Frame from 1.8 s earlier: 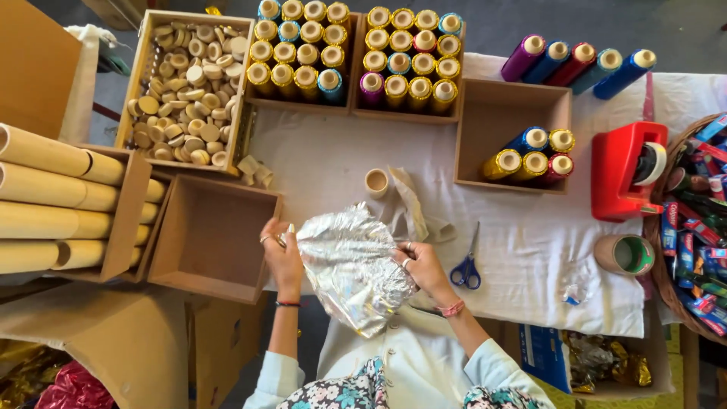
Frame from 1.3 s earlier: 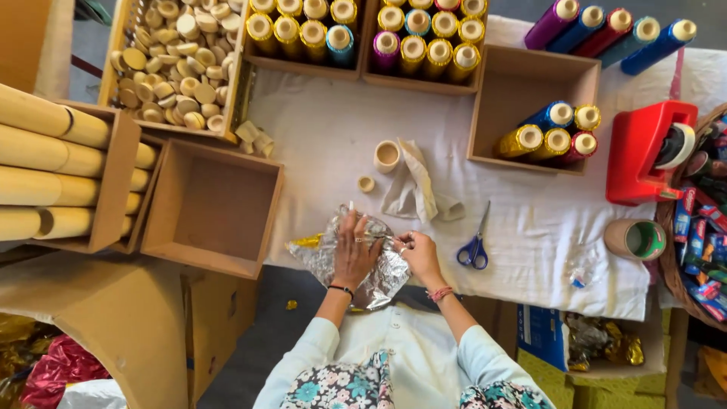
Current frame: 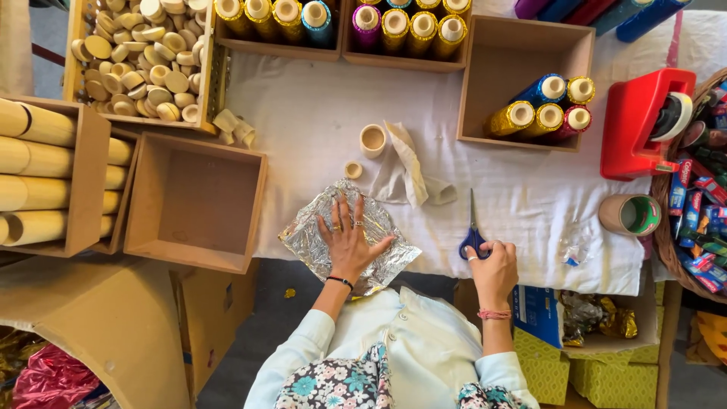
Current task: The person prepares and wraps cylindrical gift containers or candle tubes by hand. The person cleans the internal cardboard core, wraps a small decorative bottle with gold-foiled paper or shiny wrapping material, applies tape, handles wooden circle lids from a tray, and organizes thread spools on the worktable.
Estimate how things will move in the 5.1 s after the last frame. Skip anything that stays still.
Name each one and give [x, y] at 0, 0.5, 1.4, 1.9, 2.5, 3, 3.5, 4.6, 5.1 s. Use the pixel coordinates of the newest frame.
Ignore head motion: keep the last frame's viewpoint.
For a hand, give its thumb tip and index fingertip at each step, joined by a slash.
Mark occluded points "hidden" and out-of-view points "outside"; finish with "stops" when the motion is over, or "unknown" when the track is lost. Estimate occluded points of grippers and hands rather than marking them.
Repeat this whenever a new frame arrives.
gold and silver foil wrapping sheet: [346, 240] [346, 240] [378, 226] [358, 176] stops
short cardboard tube: [373, 141] [373, 141] [366, 144] [396, 190] [385, 193] [380, 188] [386, 182] [387, 179] [387, 175]
blue-handled scissors: [473, 234] [459, 214] stops
off-white cloth rag: [404, 172] [405, 165] [433, 180] stops
crumpled red foil piece: [55, 377] [55, 377] [55, 377] [55, 377] [55, 377] [55, 377] [55, 377] [98, 383] [143, 331]
left hand: [394, 238]/[358, 196] [376, 237]/[344, 199] [407, 232]/[403, 192] [342, 180]/[343, 159] outside outside [106, 399]/[77, 394] outside [167, 325]/[137, 322]
right hand: [468, 249]/[484, 249] [389, 204]/[393, 176] [359, 156]/[367, 113] [392, 205]/[410, 183] [382, 207]/[392, 185] [377, 204]/[388, 183] [380, 195]/[395, 176] [380, 191]/[394, 173] [380, 188]/[395, 170]

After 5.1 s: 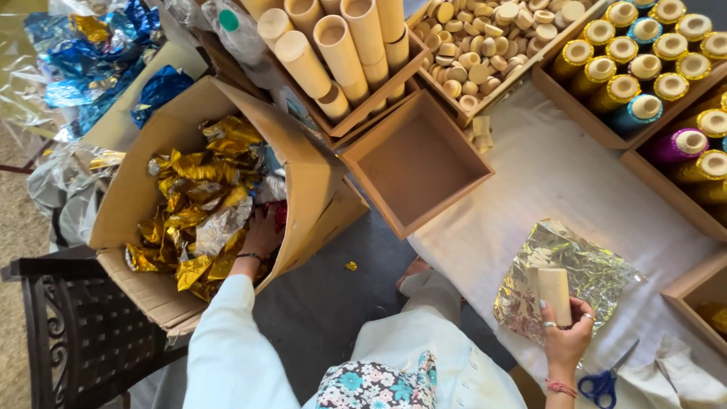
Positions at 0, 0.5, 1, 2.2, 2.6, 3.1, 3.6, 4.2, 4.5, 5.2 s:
gold and silver foil wrapping sheet: [565, 284] [565, 284] [565, 284] [579, 313] [585, 314] [587, 318] [575, 319] stops
short cardboard tube: [554, 298] [554, 302] [550, 305] [545, 334] [540, 329] [552, 340] [549, 336] [557, 329] [551, 325] hidden
crumpled red foil piece: [276, 216] [263, 217] [247, 222] [247, 222] [247, 222] [247, 222] [247, 222] [247, 222] [247, 222] hidden
left hand: [289, 226]/[273, 204] [279, 239]/[266, 209] [297, 248]/[279, 229] [489, 306]/[483, 291] [489, 294]/[487, 278] [530, 334]/[548, 327] [530, 332]/[548, 327] [535, 313]/[547, 313] [507, 287]/[520, 276] [535, 318]/[548, 315]
right hand: [542, 303]/[568, 302] [542, 308]/[569, 305] [539, 314]/[565, 310] [522, 353]/[566, 333] [531, 351]/[560, 330] [550, 371]/[580, 351] [582, 381]/[584, 375] [548, 351]/[557, 333] [552, 342]/[564, 328] [539, 339]/[564, 324]

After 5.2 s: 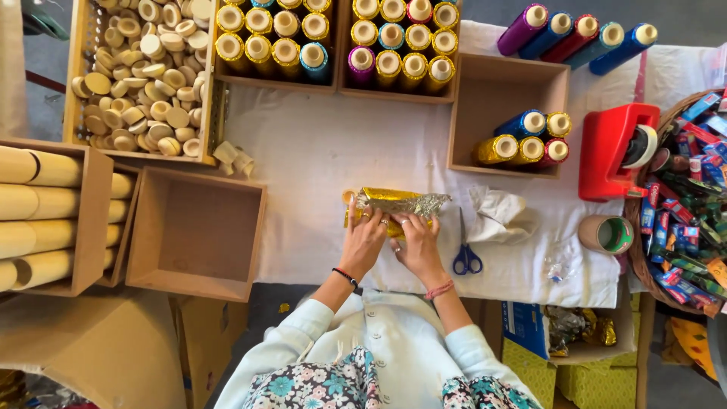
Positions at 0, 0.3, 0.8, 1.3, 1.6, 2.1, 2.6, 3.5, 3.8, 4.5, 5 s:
gold and silver foil wrapping sheet: [395, 209] [399, 203] [404, 217] [401, 224] [400, 223] [399, 222] [396, 220] [391, 229] [386, 227] [402, 221] [404, 215]
short cardboard tube: hidden hidden hidden hidden hidden hidden hidden [391, 229] [388, 230] [402, 221] [404, 215]
left hand: [377, 231]/[382, 220] [381, 228]/[390, 206] [376, 232]/[390, 215] [376, 235]/[394, 217] [378, 236]/[392, 223] [381, 233]/[394, 216] [380, 233]/[394, 216] [380, 234]/[387, 224] [370, 235]/[360, 204] [387, 225]/[398, 213] [389, 216]/[397, 209]
right hand: [393, 241]/[395, 216] [395, 236]/[399, 211] [442, 217]/[463, 206] [424, 219]/[427, 209] [424, 219]/[418, 210] [425, 218]/[417, 207] [416, 218]/[415, 210] [410, 246]/[403, 231] [413, 247]/[404, 232] [412, 234]/[410, 222] [415, 228]/[412, 208]

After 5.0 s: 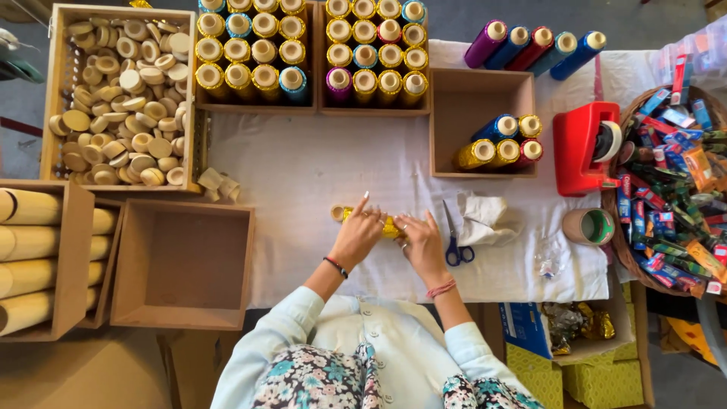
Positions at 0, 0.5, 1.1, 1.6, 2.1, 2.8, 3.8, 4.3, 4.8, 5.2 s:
gold and silver foil wrapping sheet: [387, 226] [387, 226] [385, 229] [382, 230] [386, 284] [402, 300] [390, 251] [391, 255] [387, 274] [387, 281]
short cardboard tube: [387, 226] [387, 226] [385, 229] [382, 230] [385, 283] [402, 300] [389, 255] [391, 259] [387, 274] [387, 281]
left hand: [374, 229]/[380, 221] [375, 232]/[382, 219] [370, 237]/[379, 219] [356, 236]/[329, 204] [405, 299]/[399, 267] [399, 321]/[396, 273] [397, 278]/[381, 253] [401, 281]/[369, 240] [400, 288]/[376, 244] [401, 291]/[378, 251]
right hand: [400, 237]/[395, 218] [398, 238]/[394, 221] [395, 244]/[397, 220] [391, 255]/[401, 230] [391, 297]/[405, 262] [419, 314]/[405, 330] [398, 258]/[410, 237] [399, 254]/[411, 239] [396, 255]/[401, 252] [386, 266]/[393, 254]

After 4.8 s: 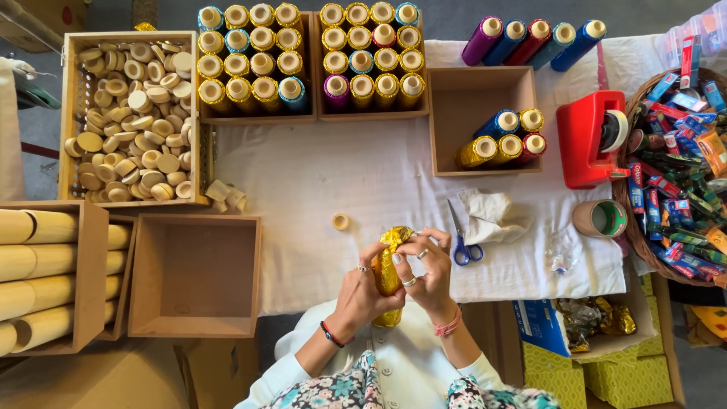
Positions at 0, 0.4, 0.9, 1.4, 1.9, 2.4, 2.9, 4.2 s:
gold and silver foil wrapping sheet: [389, 273] [389, 280] [391, 288] [393, 292] [389, 286] [404, 222] [369, 213] [382, 239]
short cardboard tube: [389, 273] [389, 280] [391, 288] [393, 292] [389, 286] [402, 221] [369, 213] [382, 238]
left hand: [403, 288]/[378, 244] [404, 290]/[380, 251] [405, 297]/[380, 252] [408, 302]/[388, 255] [402, 293]/[367, 237] [384, 259]/[358, 217] [386, 233]/[378, 216] [385, 246]/[387, 215]
right hand: [396, 253]/[402, 250] [386, 264]/[394, 252] [391, 263]/[402, 258] [394, 264]/[401, 262] [399, 247]/[405, 256] [421, 226]/[410, 224] [397, 237]/[399, 222] [374, 250]/[381, 222]

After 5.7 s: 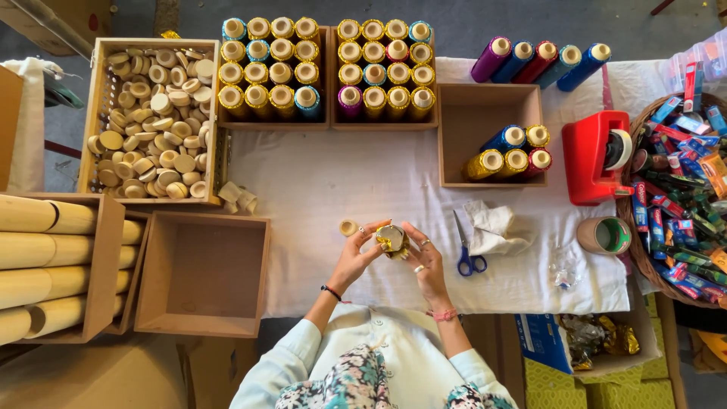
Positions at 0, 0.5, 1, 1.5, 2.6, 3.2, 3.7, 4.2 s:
left hand: [384, 245]/[389, 222] [379, 240]/[385, 223] [376, 234]/[373, 221] [380, 237]/[392, 220] [382, 235]/[387, 219] [385, 240]/[391, 224] [386, 241]/[390, 227] [376, 249]/[387, 234]
right hand: [405, 256]/[406, 225] [393, 242]/[394, 227] [394, 240]/[394, 227] [393, 243]/[402, 224] [396, 241]/[398, 233] [402, 242]/[402, 229] [394, 244]/[391, 234] [392, 252]/[390, 238]

